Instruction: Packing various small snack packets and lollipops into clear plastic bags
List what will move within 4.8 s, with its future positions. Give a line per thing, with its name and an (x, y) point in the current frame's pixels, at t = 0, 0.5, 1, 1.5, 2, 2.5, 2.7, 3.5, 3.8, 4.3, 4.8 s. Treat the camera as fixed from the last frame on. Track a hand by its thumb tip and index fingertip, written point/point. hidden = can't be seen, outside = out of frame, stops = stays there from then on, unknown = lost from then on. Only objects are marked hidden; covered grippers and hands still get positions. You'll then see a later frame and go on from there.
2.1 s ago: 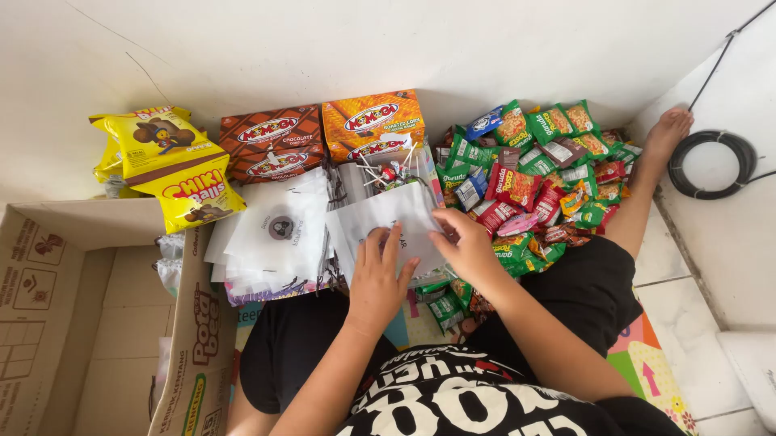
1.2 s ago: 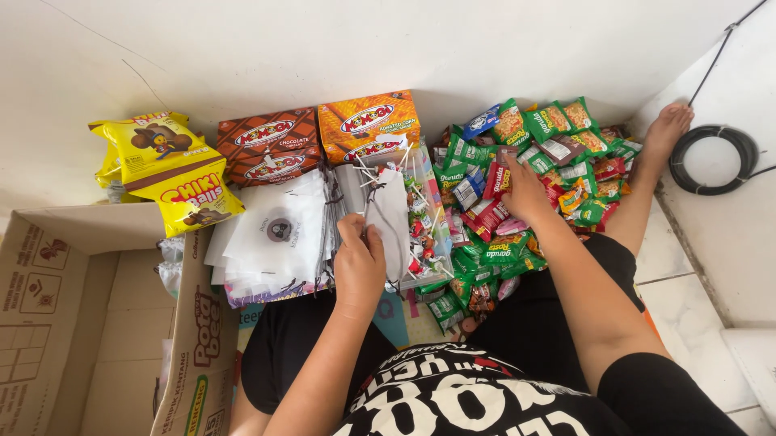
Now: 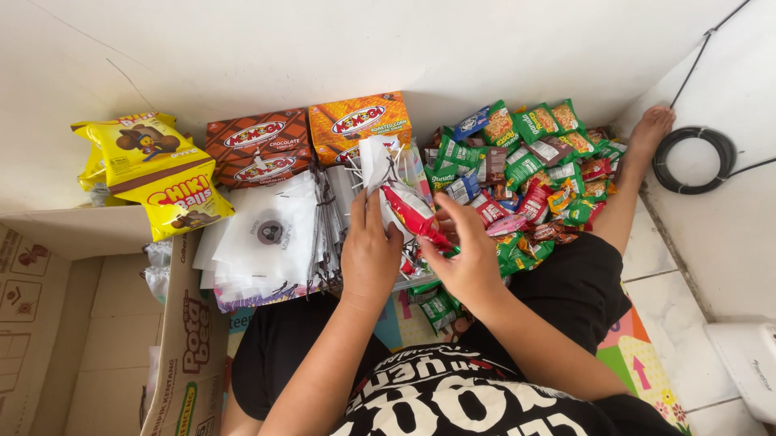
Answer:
frosted drawstring bag with bear print: (388, 188) (383, 183) (385, 216) (406, 224) (409, 232) (384, 228) (386, 228) (371, 223) (366, 223) (378, 225) (384, 229)
red Garuda snack packet: (415, 216) (402, 202) (366, 226) (384, 233) (382, 248) (360, 247) (362, 246) (355, 242) (350, 244) (359, 247) (364, 252)
brown chocolate snack packet: (492, 165) (492, 165) (492, 165) (492, 165) (492, 165) (492, 165) (492, 165) (491, 160) (499, 159) (508, 167) (466, 196)
left hand: (386, 227)/(375, 192) (421, 241)/(435, 211) (447, 280)/(471, 255) (325, 201)/(315, 176) (361, 233)/(368, 237) (371, 254)/(361, 239) (377, 251)/(367, 239) (356, 241)/(351, 232) (352, 244)/(347, 234) (360, 246)/(355, 234) (367, 251)/(360, 238)
right hand: (423, 237)/(438, 197) (425, 233)/(440, 215) (433, 244)/(430, 234) (452, 239)/(447, 226) (435, 221)/(424, 198) (459, 200)/(431, 185) (429, 231)/(428, 189) (490, 169)/(511, 149) (503, 167)/(509, 159) (518, 169)/(524, 154) (475, 188)/(491, 187)

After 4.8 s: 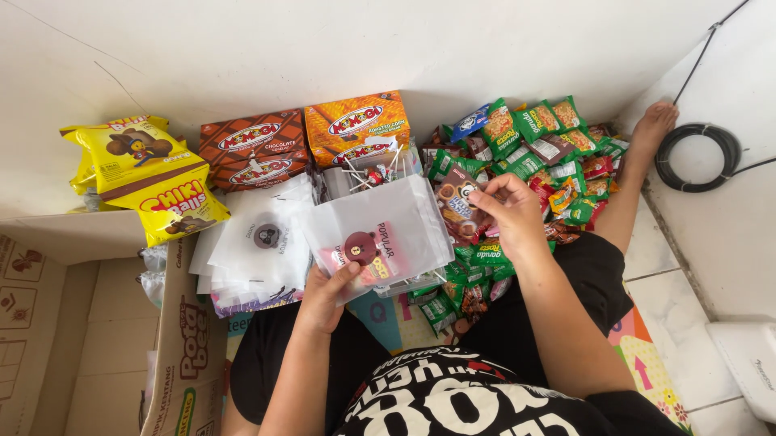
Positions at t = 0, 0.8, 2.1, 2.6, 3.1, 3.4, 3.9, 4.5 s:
frosted drawstring bag with bear print: (378, 236) (384, 234) (389, 242) (375, 221) (417, 208) (403, 231) (391, 244) (402, 235)
red Garuda snack packet: (358, 262) (351, 259) hidden hidden (437, 234) (431, 240) (420, 251) (429, 246)
brown chocolate snack packet: (462, 203) (380, 230) (364, 237) (336, 233) (391, 238) (382, 258) (376, 272) (380, 264)
left hand: (361, 260)/(355, 246) (376, 259)/(372, 247) (370, 255)/(371, 248) (357, 244)/(356, 228) (394, 249)/(384, 225) (409, 271)/(387, 238) (381, 245)/(367, 235) (399, 281)/(382, 254)
right hand: (471, 193)/(488, 193) (440, 219)/(421, 230) (430, 241)/(420, 263) (466, 183)/(462, 163) (441, 196)/(438, 201) (430, 213)/(427, 226) (396, 263)/(407, 245) (406, 258)/(418, 255)

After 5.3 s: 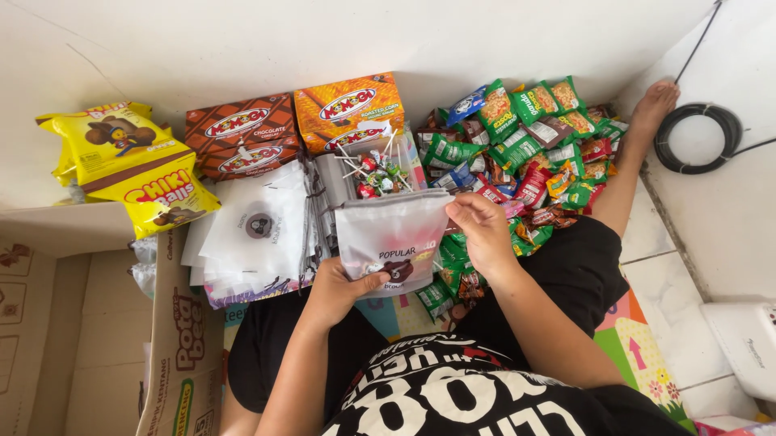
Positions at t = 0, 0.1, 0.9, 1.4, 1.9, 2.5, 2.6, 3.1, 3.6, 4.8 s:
frosted drawstring bag with bear print: (390, 242) (395, 245) (368, 236) (365, 228) (372, 230) (390, 245) (390, 246) (395, 260) (403, 264) (385, 248)
orange snack packet: (559, 183) (559, 183) (554, 177) (553, 167) (487, 174) (438, 186) (427, 199) (391, 240) (393, 258) (379, 246)
left hand: (391, 279)/(379, 276) (388, 282)/(376, 279) (379, 271)/(364, 275) (373, 268)/(354, 277) (371, 266)/(348, 279) (378, 278)/(355, 286) (379, 278)/(354, 286) (382, 292)/(364, 288) (397, 294)/(383, 282) (356, 245)/(361, 256)
right hand: (446, 205)/(448, 208) (436, 215)/(448, 219) (536, 186)/(554, 162) (550, 170)/(559, 155) (482, 181)/(502, 134) (453, 196)/(460, 154) (444, 207)/(442, 172) (410, 234)/(393, 222) (402, 240)/(391, 238) (379, 217)/(377, 213)

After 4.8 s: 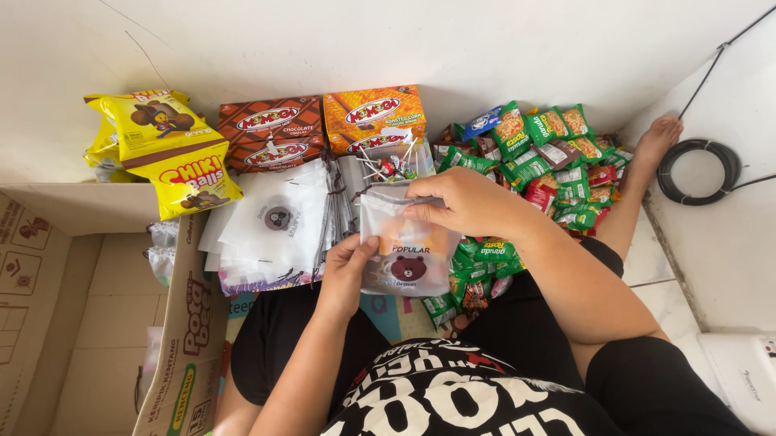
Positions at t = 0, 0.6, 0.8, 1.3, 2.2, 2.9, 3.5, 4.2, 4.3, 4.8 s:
frosted drawstring bag with bear print: (407, 242) (399, 232) (404, 241) (405, 239) (369, 230) (368, 225) (406, 247) (403, 247) (400, 240) (399, 220)
orange snack packet: (407, 235) (404, 230) (408, 233) (412, 234) (373, 219) (376, 223) (411, 251) (401, 235) (404, 243) (402, 223)
lollipop with white wrapper: hidden hidden hidden hidden hidden (432, 243) (469, 175) hidden hidden hidden
left hand: (378, 239)/(381, 250) (397, 271)/(385, 231) (405, 269)/(395, 251) (406, 281)/(398, 263) (366, 267)/(357, 252) (375, 273)/(367, 254) (391, 288)/(387, 273) (392, 285)/(388, 268) (397, 283)/(392, 265) (399, 230)/(384, 220)
right hand: (407, 210)/(404, 207) (403, 213)/(407, 214) (403, 205)/(406, 199) (394, 191)/(395, 191) (424, 228)/(426, 224) (434, 251)/(427, 231) (464, 204)/(461, 177) (425, 229)/(409, 220) (442, 212)/(437, 165) (426, 208)/(422, 199)

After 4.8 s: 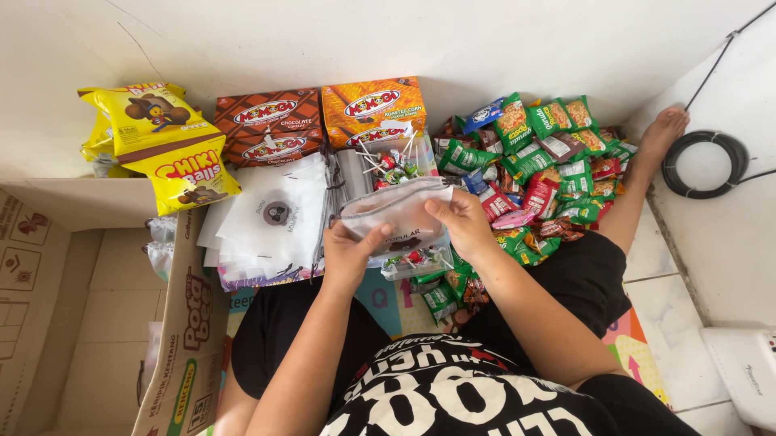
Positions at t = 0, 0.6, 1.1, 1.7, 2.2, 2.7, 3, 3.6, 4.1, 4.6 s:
frosted drawstring bag with bear print: (398, 218) (406, 216) (405, 216) (408, 220) (405, 220) (431, 222) (432, 236) (408, 240) stops
orange snack packet: (401, 220) (405, 216) (407, 215) hidden hidden (432, 217) (434, 230) (413, 231) (406, 234) (408, 226)
left hand: (398, 228)/(383, 217) (364, 198)/(355, 193) (343, 200)/(342, 195) (331, 210)/(328, 204) (411, 246)/(381, 189) (426, 275)/(414, 223) (432, 253)/(416, 234) (399, 224)/(385, 208) (374, 210)/(371, 209) (414, 250)/(391, 223)
right hand: (425, 205)/(422, 196) (439, 185)/(439, 180) (490, 164)/(461, 155) (409, 209)/(409, 174) (395, 205)/(396, 177) (414, 164)/(406, 157) (399, 196)/(395, 183) (418, 267)/(412, 222) (419, 269)/(411, 237) (428, 226)/(424, 207)

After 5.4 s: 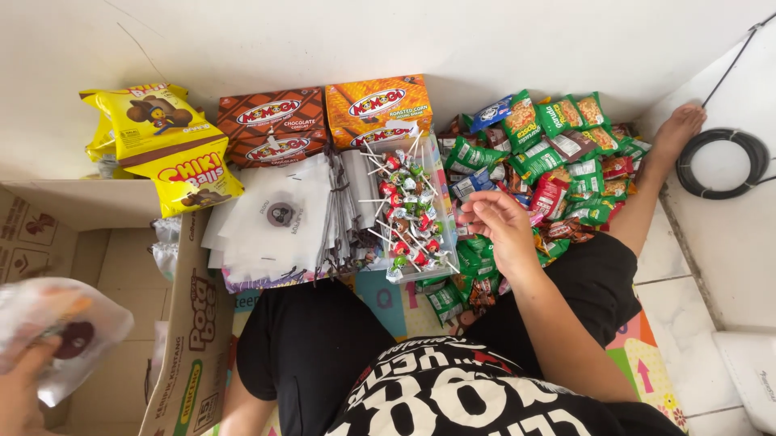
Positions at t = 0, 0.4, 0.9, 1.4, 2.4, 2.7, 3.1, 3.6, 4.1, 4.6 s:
frosted drawstring bag with bear print: (61, 333) (153, 316) (157, 329) (165, 300) stops
frosted drawstring bag with bear print: (278, 216) (278, 216) (278, 216) (278, 216) (324, 273) (376, 288) (404, 272) (418, 273) (411, 274) (403, 267)
left hand: (56, 340)/(42, 325) (163, 335)/(156, 317) (168, 320)/(159, 307) (164, 305)/(127, 286) (292, 270)/(289, 272) (304, 242)/(303, 239) (378, 242)/(373, 213) (397, 259)/(399, 258) (391, 251)/(370, 265) (366, 277)/(376, 253)
right hand: (476, 206)/(471, 198) (471, 210)/(467, 203) (466, 218)/(461, 210) (464, 220)/(459, 212) (449, 234)/(442, 220) (401, 261)/(396, 239) (437, 230)/(442, 193) (429, 259)/(428, 256) (426, 258)/(433, 279) (426, 276)/(429, 270)

